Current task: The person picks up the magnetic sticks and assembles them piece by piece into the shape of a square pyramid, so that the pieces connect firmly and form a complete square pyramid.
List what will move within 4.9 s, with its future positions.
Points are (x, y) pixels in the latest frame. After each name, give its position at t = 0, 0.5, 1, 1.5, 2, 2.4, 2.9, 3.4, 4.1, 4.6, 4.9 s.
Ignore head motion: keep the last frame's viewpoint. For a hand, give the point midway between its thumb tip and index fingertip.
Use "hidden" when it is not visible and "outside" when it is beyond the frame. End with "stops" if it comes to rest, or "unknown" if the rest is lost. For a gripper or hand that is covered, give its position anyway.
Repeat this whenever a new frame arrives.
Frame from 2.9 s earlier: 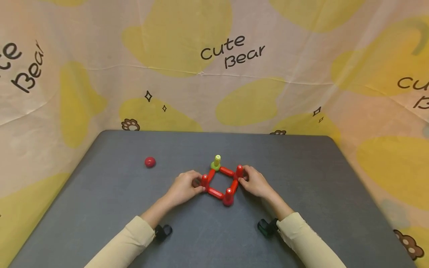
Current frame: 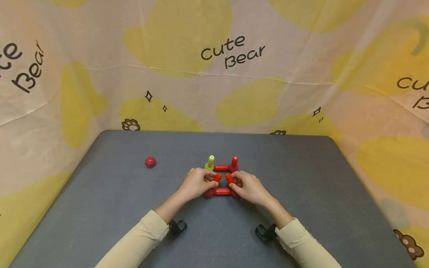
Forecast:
left hand: (215, 181) (215, 181) (205, 162) (212, 162) (216, 168) (216, 169) (216, 170) (214, 169) (179, 161) (154, 156) (148, 158)
right hand: (227, 183) (228, 182) (236, 162) (231, 163) (227, 168) (226, 170) (226, 170) (232, 165) (233, 171) stops

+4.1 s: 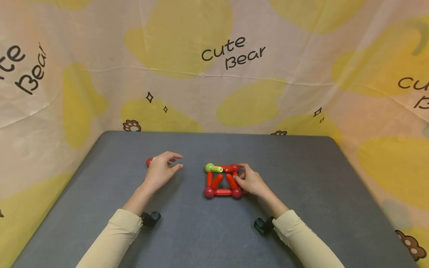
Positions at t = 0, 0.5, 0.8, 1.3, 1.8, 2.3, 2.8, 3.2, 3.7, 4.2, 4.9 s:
red magnetic ball: (150, 162) (150, 162) (150, 162) (152, 163) (171, 162) (198, 162) (219, 165) (223, 170) stops
left hand: (180, 162) (156, 157) (150, 159) (149, 162) (168, 162) (196, 163) (218, 166) (223, 170) (223, 171) (222, 171) (205, 177)

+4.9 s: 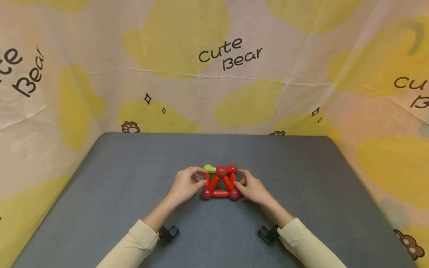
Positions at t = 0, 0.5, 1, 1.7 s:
red and green magnetic stick frame: (221, 182) (220, 182) (220, 179) (220, 171)
red magnetic ball: (221, 171) (221, 172) (221, 168) (221, 159)
left hand: (204, 178) (202, 190) (203, 188) (203, 178)

